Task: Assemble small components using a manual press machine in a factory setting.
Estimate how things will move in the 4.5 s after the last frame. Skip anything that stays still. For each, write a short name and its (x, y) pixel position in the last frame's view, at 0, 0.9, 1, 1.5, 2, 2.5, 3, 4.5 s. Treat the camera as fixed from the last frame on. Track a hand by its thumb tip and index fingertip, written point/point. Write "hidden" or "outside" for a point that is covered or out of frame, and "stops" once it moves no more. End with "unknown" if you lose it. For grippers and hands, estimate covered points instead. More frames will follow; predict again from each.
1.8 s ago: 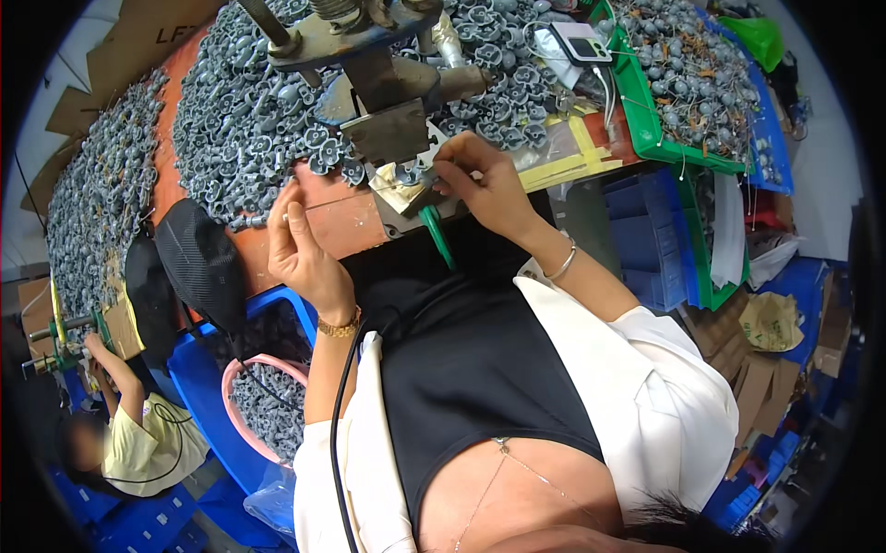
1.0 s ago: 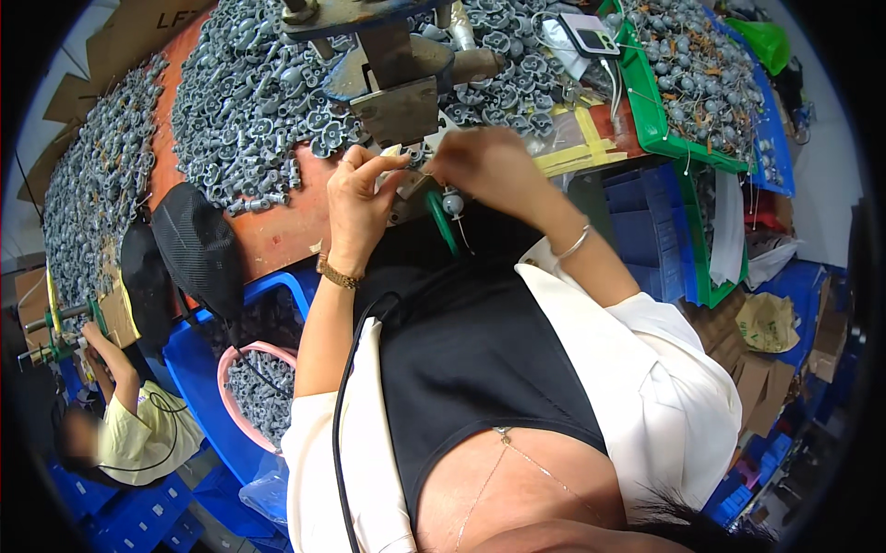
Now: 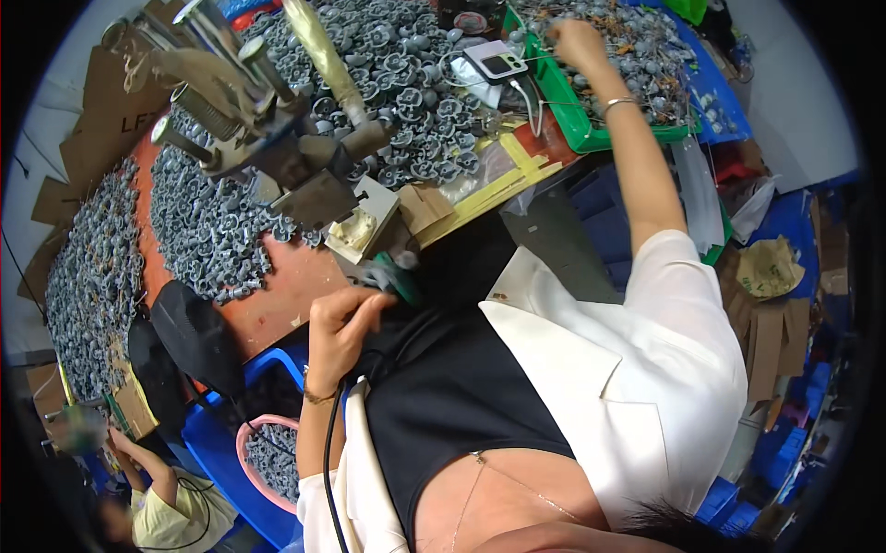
cord with grey ball: hidden hidden hidden hidden (372, 260) (384, 339) (346, 327) (388, 305)
grey plastic half shell: hidden hidden hidden (264, 196) (356, 222) (355, 234) stops
grey plastic shell cover: hidden hidden hidden hidden hidden hidden (276, 292) (365, 243)
left hand: (372, 291)/(377, 301) (247, 192)/(239, 191) (247, 182)/(239, 184) (259, 205)/(250, 195) (346, 237)/(342, 232) (254, 276)/(246, 275) (275, 302)/(274, 289) (295, 283)/(292, 273)
right hand: (561, 38)/(560, 38) outside outside outside (449, 235)/(423, 241) (419, 317)/(415, 320) (366, 324)/(377, 325) (367, 240)/(369, 245)

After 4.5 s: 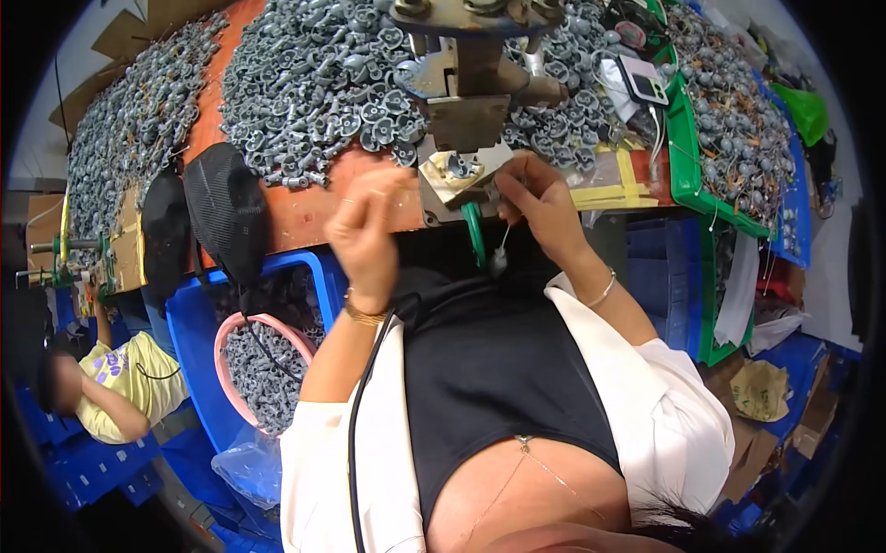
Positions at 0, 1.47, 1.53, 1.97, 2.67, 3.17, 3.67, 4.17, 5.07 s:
press lever with red knob: hidden (575, 234) (560, 221) (534, 55) stops
cord with grey ball: (498, 254) hidden hidden (532, 245) hidden hidden hidden hidden hidden
cord with grey ball: hidden hidden hidden hidden (758, 88) (690, 164) (580, 184) (598, 196) (483, 187)
grey plastic shell cover: (496, 182) hidden hidden (514, 233) hidden hidden hidden hidden hidden
grey plastic half shell: hidden hidden hidden hidden hidden (404, 127) (465, 156) stops
grey plastic shell cover: hidden hidden hidden hidden hidden hidden hidden (410, 129) (430, 161)
left hand: (407, 190)/(408, 177) (475, 178)/(474, 164) (477, 179)/(475, 166) (498, 238)/(499, 259) (350, 135)/(346, 120) (395, 137)/(392, 116) (463, 180)/(475, 162) (404, 134)/(402, 128) (411, 162)/(418, 144)
right hand: (500, 180)/(497, 186) (610, 228)/(639, 216) (584, 278)/(617, 255) (711, 65)/(711, 65) (782, 86)/(779, 79) (738, 120)/(724, 136) (653, 138)/(624, 154) (644, 169)/(625, 166) (495, 195)/(495, 209)

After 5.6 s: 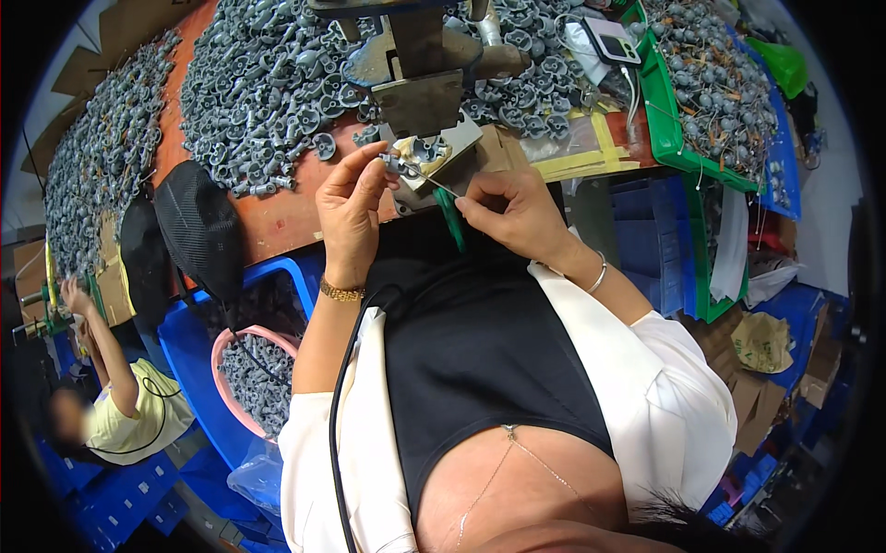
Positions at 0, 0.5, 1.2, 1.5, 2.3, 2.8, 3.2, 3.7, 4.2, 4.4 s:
press lever with red knob: (489, 26) (489, 26) (489, 26) (489, 26) (489, 26) (492, 4) (550, 190) (489, 25) stops
cord with grey ball: (446, 189) (442, 202) (443, 198) (473, 207) (435, 165) (473, 211) (485, 216) (501, 223) hidden hidden
grey plastic shell cover: (399, 165) (399, 171) (436, 192) (434, 171) (422, 151) (440, 145) (449, 147) (398, 163) hidden hidden
left hand: (379, 163)/(384, 141) (381, 166)/(383, 148) (432, 199)/(440, 181) (332, 164)/(327, 150) (417, 166)/(409, 154) (432, 161)/(427, 148) (441, 159)/(431, 144) (333, 185)/(351, 189) (351, 160)/(349, 140) (370, 165)/(365, 150)
right hand: (464, 202)/(481, 215) (471, 219)/(488, 227) (450, 184)/(442, 195) (447, 160)/(446, 162) (436, 168)/(438, 139) outside (568, 260)/(605, 228) (667, 16)/(675, 28) unknown

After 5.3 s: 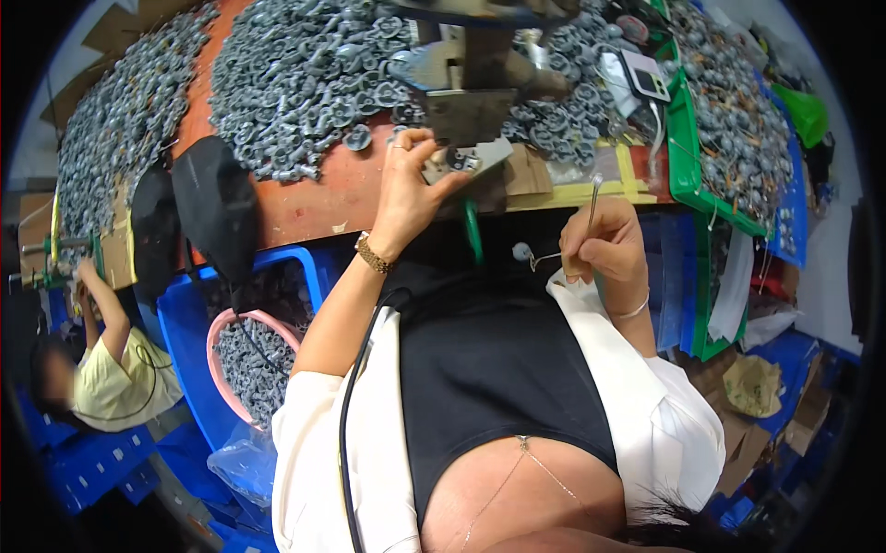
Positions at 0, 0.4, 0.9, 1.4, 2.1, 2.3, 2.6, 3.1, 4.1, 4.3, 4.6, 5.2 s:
cord with grey ball: (525, 253) (510, 255) (486, 290) (476, 288) (483, 284) (473, 288) (463, 306) (448, 281) (330, 248) (325, 227) (325, 212) (325, 234)
left hand: (465, 176)/(448, 145) (341, 145)/(279, 119) (300, 118)/(253, 117) (252, 110)/(218, 128) (218, 83)/(206, 99) (234, 69)/(224, 73) (246, 47)/(224, 40) (214, 74)/(202, 90) (198, 42)/(200, 46) (202, 39)/(194, 38) (228, 24)/(218, 24) (216, 23)/(226, 23)
right hand: (583, 252)/(572, 245) (557, 260)/(554, 266) (546, 272)/(548, 280) (526, 288)/(530, 293) (526, 274)/(525, 280) (519, 276)/(522, 281) (507, 298)/(510, 303) (494, 279)/(499, 288) (363, 263)/(369, 258) (354, 242)/(360, 235) (345, 227)/(353, 220) (348, 247)/(350, 243)

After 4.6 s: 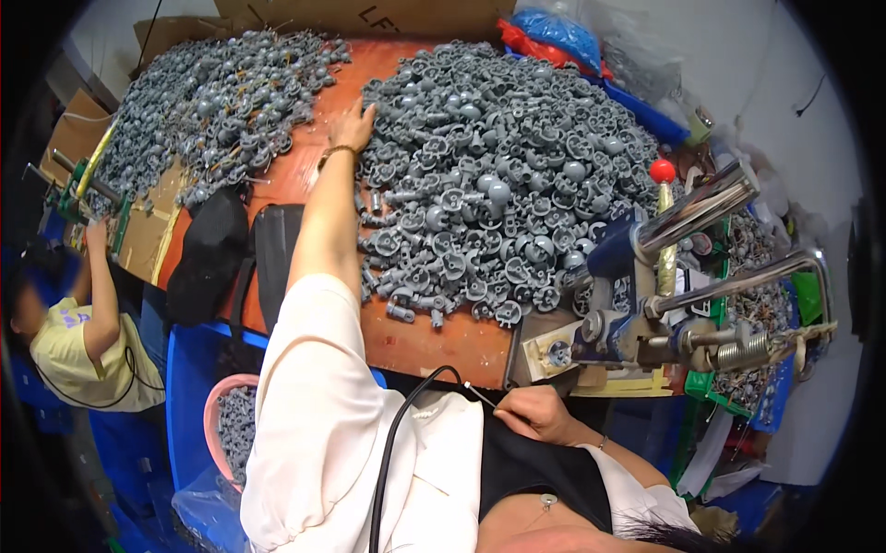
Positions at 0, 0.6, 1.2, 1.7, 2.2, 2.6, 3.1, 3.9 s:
cord with grey ball: (482, 397) (480, 416) (475, 421) (501, 434) (557, 501) (559, 516) (596, 552) (594, 449)
grey plastic shell cover: hidden hidden hidden hidden hidden hidden (551, 319) (584, 428)
left hand: (378, 107)/(363, 97) (395, 117)/(397, 118) (399, 147)/(398, 147) (533, 199)/(530, 178) (530, 231)/(526, 206) (530, 273)/(522, 254) (561, 314)/(564, 306) (576, 428)/(582, 421)
right hand: (501, 416)/(509, 412) (500, 432)/(505, 430) (509, 430)/(514, 429) (527, 450)/(534, 448) (544, 475)/(550, 470) (560, 488)/(556, 492) (643, 530)/(633, 533) (601, 459)/(608, 460)

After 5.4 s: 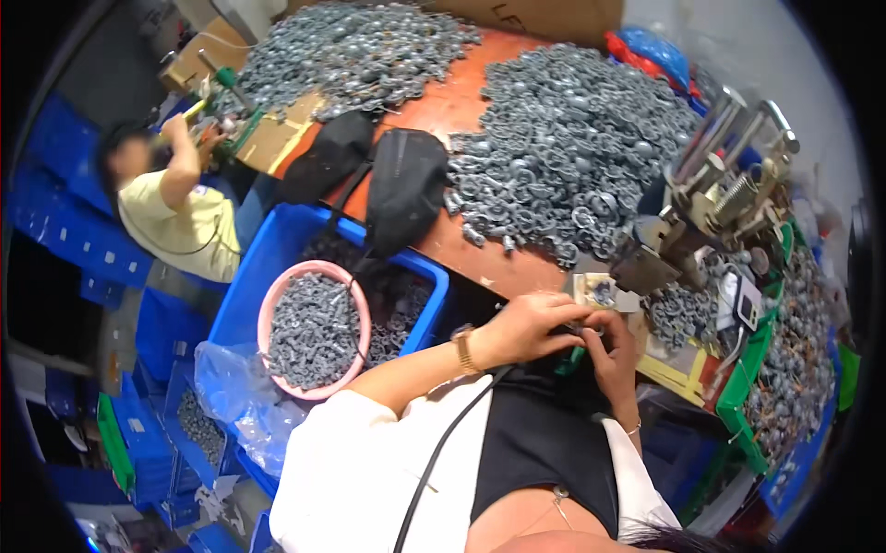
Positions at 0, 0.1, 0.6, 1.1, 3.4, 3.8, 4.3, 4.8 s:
grey plastic shell cover: (570, 328) (578, 326) (581, 317) (600, 285) hidden hidden hidden hidden
grey plastic half shell: hidden hidden hidden hidden hidden hidden (552, 141) (599, 241)
left hand: (578, 336)/(592, 309) (590, 342)/(602, 315) (574, 325)/(579, 312) (589, 298)/(589, 285) (470, 95)/(472, 89) (583, 164)/(581, 145) (552, 144)/(561, 141) (596, 228)/(600, 221)
right hand: (588, 327)/(589, 320) (594, 330)/(598, 325) (583, 318)/(587, 309) (602, 302)/(609, 299) (834, 330)/(831, 333) (791, 338)/(785, 333) (777, 328)/(762, 319) (786, 308)/(774, 295)

